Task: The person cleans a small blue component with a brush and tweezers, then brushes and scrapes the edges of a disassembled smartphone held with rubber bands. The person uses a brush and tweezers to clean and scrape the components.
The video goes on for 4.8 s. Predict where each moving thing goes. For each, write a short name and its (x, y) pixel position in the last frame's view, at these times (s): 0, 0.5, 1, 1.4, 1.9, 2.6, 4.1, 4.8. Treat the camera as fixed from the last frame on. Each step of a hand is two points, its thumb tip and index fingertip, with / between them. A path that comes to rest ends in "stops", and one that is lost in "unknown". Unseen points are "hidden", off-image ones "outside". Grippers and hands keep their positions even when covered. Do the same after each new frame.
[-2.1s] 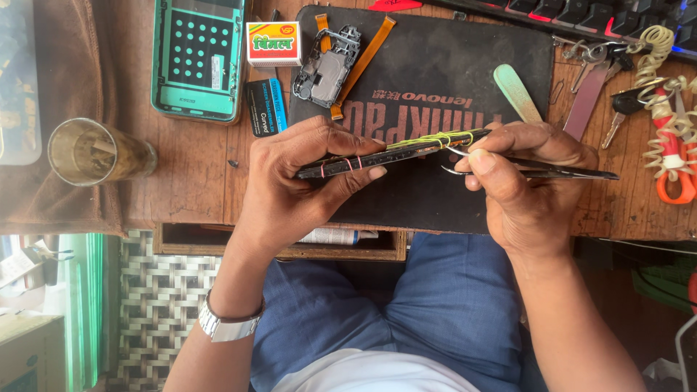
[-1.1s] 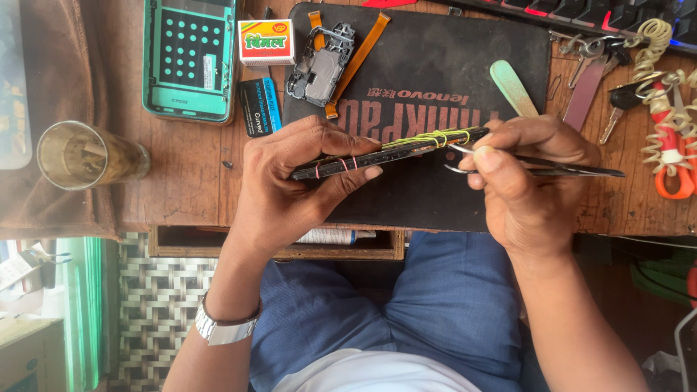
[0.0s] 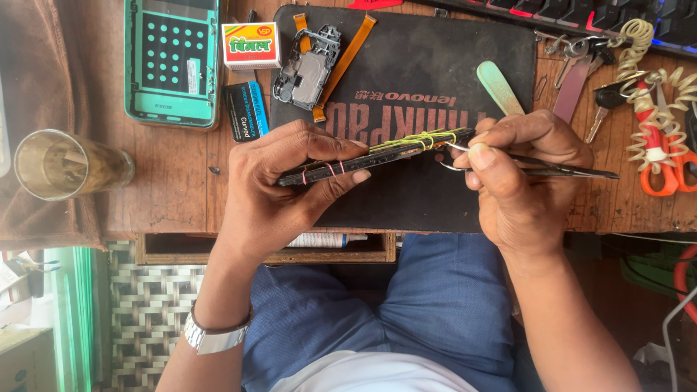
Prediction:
black curved-tip tweezers: (531, 166) (534, 165) (537, 163) (537, 162) (537, 164) (537, 164) (578, 161) (533, 167)
right hand: (482, 150)/(490, 155) (483, 151)/(491, 157) (489, 147)/(497, 155) (489, 148)/(497, 153) (489, 147)/(495, 155) (489, 147)/(495, 155) (533, 159)/(549, 132) (490, 173)/(518, 157)

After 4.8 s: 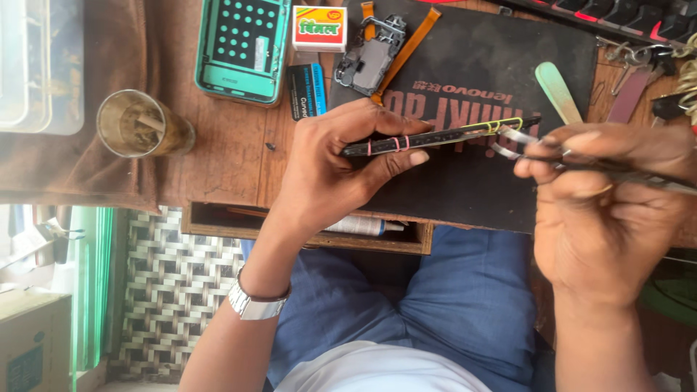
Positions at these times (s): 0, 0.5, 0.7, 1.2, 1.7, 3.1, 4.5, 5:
black curved-tip tweezers: (597, 167) (510, 170) (509, 178) (510, 180) (499, 169) (519, 164) (508, 163) (534, 161)
right hand: (549, 170)/(581, 155) (508, 180)/(523, 164) (505, 181)/(517, 172) (493, 179)/(514, 163) (491, 172)/(506, 159) (508, 166)/(520, 155) (496, 168)/(508, 156) (526, 167)/(539, 153)

